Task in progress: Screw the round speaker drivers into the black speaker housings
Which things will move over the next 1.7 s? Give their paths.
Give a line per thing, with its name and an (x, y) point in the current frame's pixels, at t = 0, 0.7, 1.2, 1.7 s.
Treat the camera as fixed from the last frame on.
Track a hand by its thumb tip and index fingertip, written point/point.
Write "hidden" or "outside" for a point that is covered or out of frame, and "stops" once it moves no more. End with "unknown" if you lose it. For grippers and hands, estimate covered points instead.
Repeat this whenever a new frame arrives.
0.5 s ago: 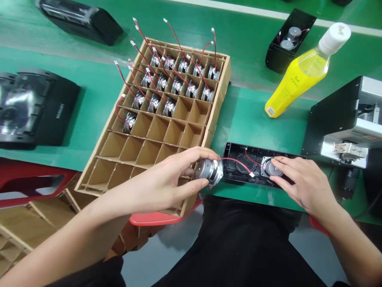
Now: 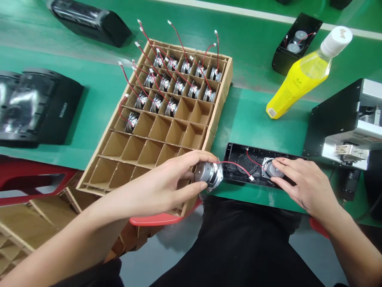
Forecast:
round speaker driver with red wire: (209, 174) (232, 170) (252, 167) (252, 165)
left hand: (204, 182)/(218, 165) (227, 179)/(239, 161) (246, 174)/(251, 163) (247, 168)/(250, 162)
right hand: (273, 175)/(274, 163) (247, 161)/(257, 156) (276, 173)/(278, 175) (274, 173)/(277, 174)

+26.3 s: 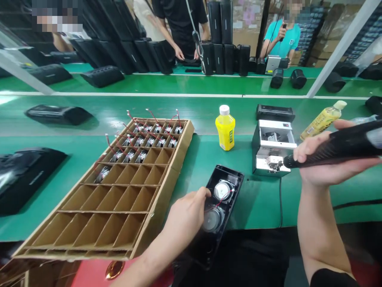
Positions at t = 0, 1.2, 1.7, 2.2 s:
round speaker driver with red wire: (223, 191) (239, 200) stops
black rectangular speaker housing: (216, 211) (227, 201) stops
black electric screwdriver: (340, 146) hidden hidden (267, 150)
left hand: (198, 198)/(207, 198) (225, 227)/(238, 197) (224, 222)/(238, 196) (224, 222)/(237, 196)

